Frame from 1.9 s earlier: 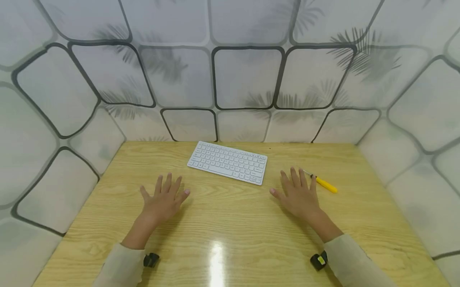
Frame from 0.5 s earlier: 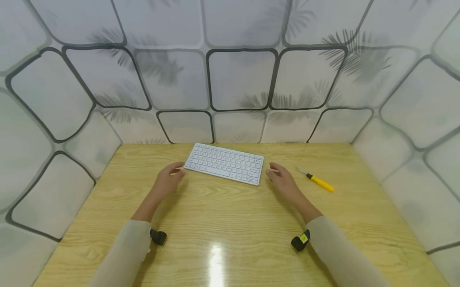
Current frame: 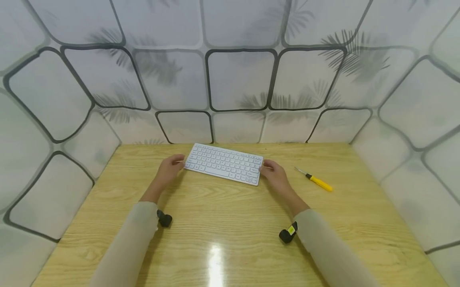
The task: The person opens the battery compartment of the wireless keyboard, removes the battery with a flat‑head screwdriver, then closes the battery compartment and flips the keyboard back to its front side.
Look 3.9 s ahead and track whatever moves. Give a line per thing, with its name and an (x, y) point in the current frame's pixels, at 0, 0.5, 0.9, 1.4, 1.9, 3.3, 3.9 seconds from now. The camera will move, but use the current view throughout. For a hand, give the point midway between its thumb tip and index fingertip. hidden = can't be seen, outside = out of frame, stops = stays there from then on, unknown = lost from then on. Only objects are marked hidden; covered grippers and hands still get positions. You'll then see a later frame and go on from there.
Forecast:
white wireless keyboard: (224, 164) (223, 164) (223, 164) (223, 164) (224, 167) (233, 179) (236, 183)
left hand: (184, 159) (187, 157) (187, 156) (187, 157) (188, 163) (195, 183) (196, 187)
right hand: (261, 165) (260, 167) (260, 168) (260, 168) (262, 169) (273, 173) (276, 179)

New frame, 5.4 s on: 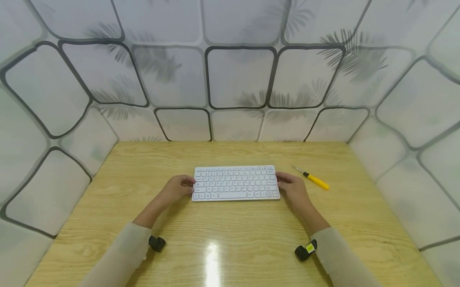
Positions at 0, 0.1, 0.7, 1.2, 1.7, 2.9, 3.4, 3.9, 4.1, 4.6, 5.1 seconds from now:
white wireless keyboard: (235, 183) (235, 183) (235, 180) (236, 180) (236, 179) (233, 177) (237, 170) (245, 163) (248, 163) stops
left hand: (195, 186) (195, 186) (195, 185) (198, 180) (228, 171) (272, 165) (271, 152) (267, 137) (263, 133) (253, 126) (251, 125)
right hand: (276, 178) (277, 177) (278, 173) (276, 173) (277, 171) (276, 166) (275, 154) (271, 139) (267, 134) (258, 128) (256, 128)

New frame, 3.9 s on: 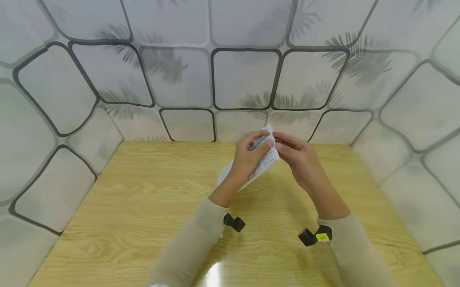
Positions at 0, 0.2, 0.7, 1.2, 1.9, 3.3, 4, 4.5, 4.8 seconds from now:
white wireless keyboard: (249, 163) (252, 163) (254, 164) (254, 164) (246, 165) (212, 175) (221, 185) (229, 188) (236, 188)
small white battery cover: hidden hidden hidden hidden hidden hidden (247, 174) (255, 174) (260, 173)
left hand: (271, 137) (267, 133) (258, 126) (256, 125) (241, 127) (179, 151) (182, 171) (190, 179) (196, 180)
right hand: (275, 139) (272, 135) (263, 129) (261, 128) (248, 140) (240, 187) (258, 186) (268, 185) (272, 184)

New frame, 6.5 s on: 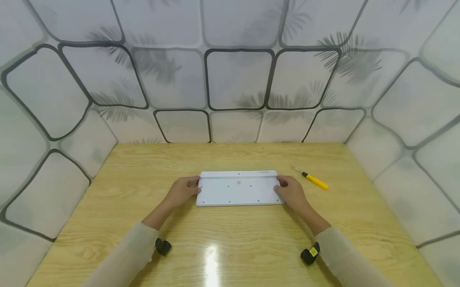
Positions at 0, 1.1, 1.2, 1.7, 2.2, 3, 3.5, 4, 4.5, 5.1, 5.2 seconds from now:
left hand: (200, 182) (233, 169) (239, 168) (260, 169) (263, 171) stops
right hand: (276, 182) (272, 171) stops

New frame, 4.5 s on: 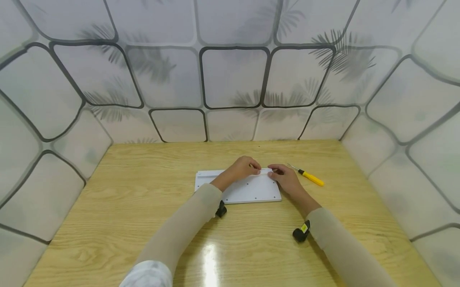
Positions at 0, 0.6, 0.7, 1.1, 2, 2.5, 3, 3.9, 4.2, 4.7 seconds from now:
small white battery cover: (262, 171) (261, 171) (262, 171) (261, 170) (254, 161) (236, 156) (225, 156) (218, 156) stops
left hand: (261, 170) (261, 170) (261, 170) (261, 169) (253, 160) (234, 155) (223, 154) (217, 154) stops

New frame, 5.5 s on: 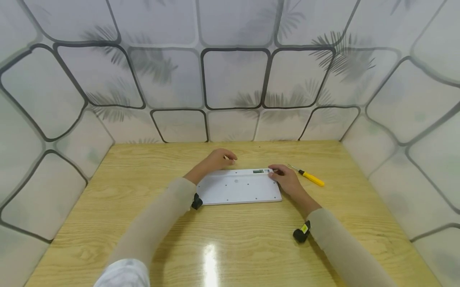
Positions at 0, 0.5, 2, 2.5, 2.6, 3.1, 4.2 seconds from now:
left hand: (236, 160) (247, 168) (253, 170) stops
right hand: (269, 170) (269, 169) (272, 168) (297, 165) (301, 166) (310, 174) (309, 173)

